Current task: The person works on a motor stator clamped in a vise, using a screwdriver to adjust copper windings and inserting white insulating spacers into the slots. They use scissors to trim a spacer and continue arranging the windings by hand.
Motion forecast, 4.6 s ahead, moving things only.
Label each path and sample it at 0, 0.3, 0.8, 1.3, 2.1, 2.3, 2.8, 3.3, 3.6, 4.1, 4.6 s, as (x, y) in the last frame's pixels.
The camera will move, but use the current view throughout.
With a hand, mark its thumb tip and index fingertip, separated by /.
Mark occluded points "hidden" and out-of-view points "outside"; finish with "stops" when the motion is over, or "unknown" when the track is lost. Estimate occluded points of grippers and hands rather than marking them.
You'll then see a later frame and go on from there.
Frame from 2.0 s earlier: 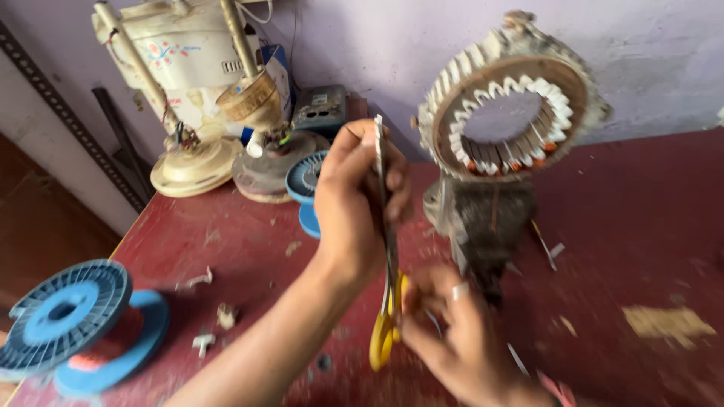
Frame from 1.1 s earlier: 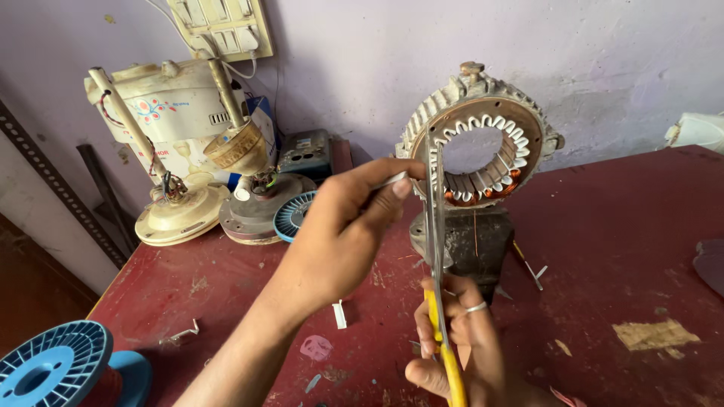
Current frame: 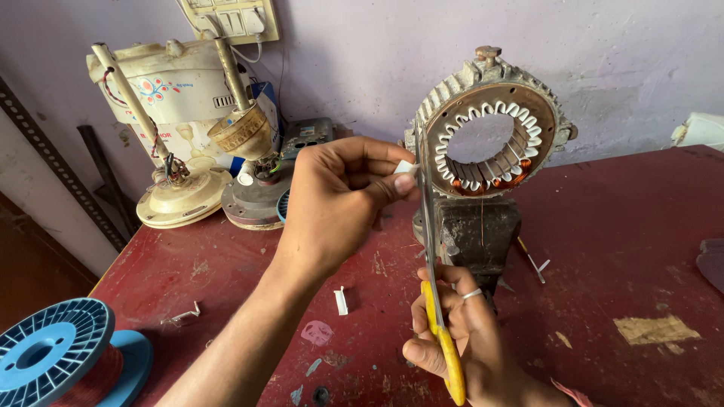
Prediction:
yellow-handled scissors: (432, 277) (442, 266) (589, 218) (564, 210) (575, 223) (583, 236) (603, 208) (610, 219) (590, 200) (604, 219) (604, 212)
white insulating spacer: (405, 167) (406, 173) (466, 246) (468, 252) (460, 255) (457, 254) (471, 243) (464, 241) (477, 248) (458, 250) (463, 244)
left hand: (411, 177)/(412, 159) (414, 187)/(411, 153) (458, 251)/(472, 202) (464, 262)/(471, 218) (459, 257)/(464, 195) (451, 261)/(466, 195) (467, 250)/(470, 223) (466, 245)/(470, 207) (462, 243)/(482, 204) (458, 244)/(477, 209) (477, 252)/(499, 226)
right hand: (411, 347)/(421, 275) (418, 345)/(436, 270) (484, 254)/(560, 210) (483, 256)/(540, 214) (474, 264)/(526, 206) (474, 262)/(532, 206) (494, 242)/(540, 191) (482, 239)/(543, 187) (483, 241)/(529, 183) (482, 244)/(534, 190) (484, 247)/(536, 201)

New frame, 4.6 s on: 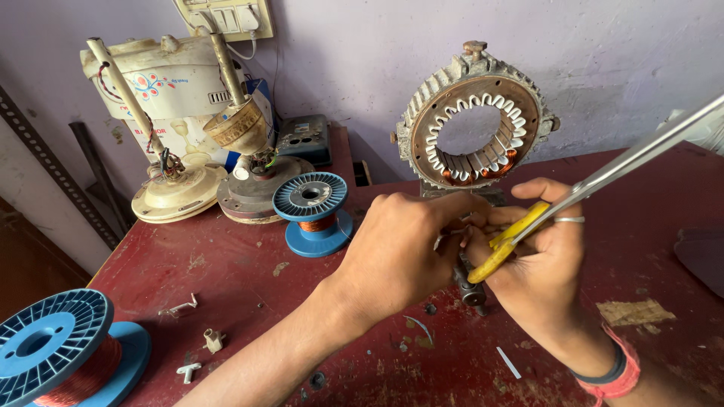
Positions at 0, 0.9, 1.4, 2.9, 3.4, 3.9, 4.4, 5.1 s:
yellow-handled scissors: (577, 192) (581, 189) (659, 110) (563, 249) stops
white insulating spacer: (448, 222) (456, 209) (431, 168) hidden hidden (290, 262) stops
white insulating spacer: (337, 301) (337, 301) (337, 301) (305, 278) (455, 231) (462, 221) (462, 219) (456, 234)
left hand: (464, 238)/(484, 213) (455, 217)/(450, 192) (428, 174)/(433, 173) (310, 268)/(311, 272) (446, 234)/(451, 233) (449, 219)/(455, 206) (452, 222)/(461, 203) (454, 241)/(461, 221)
right hand: (472, 235)/(520, 190) (469, 233)/(517, 188) (573, 152)/(622, 117) (555, 168)/(560, 167) (454, 234)/(454, 226) (461, 223)/(460, 203) (469, 216)/(467, 206) (468, 225)/(468, 223)

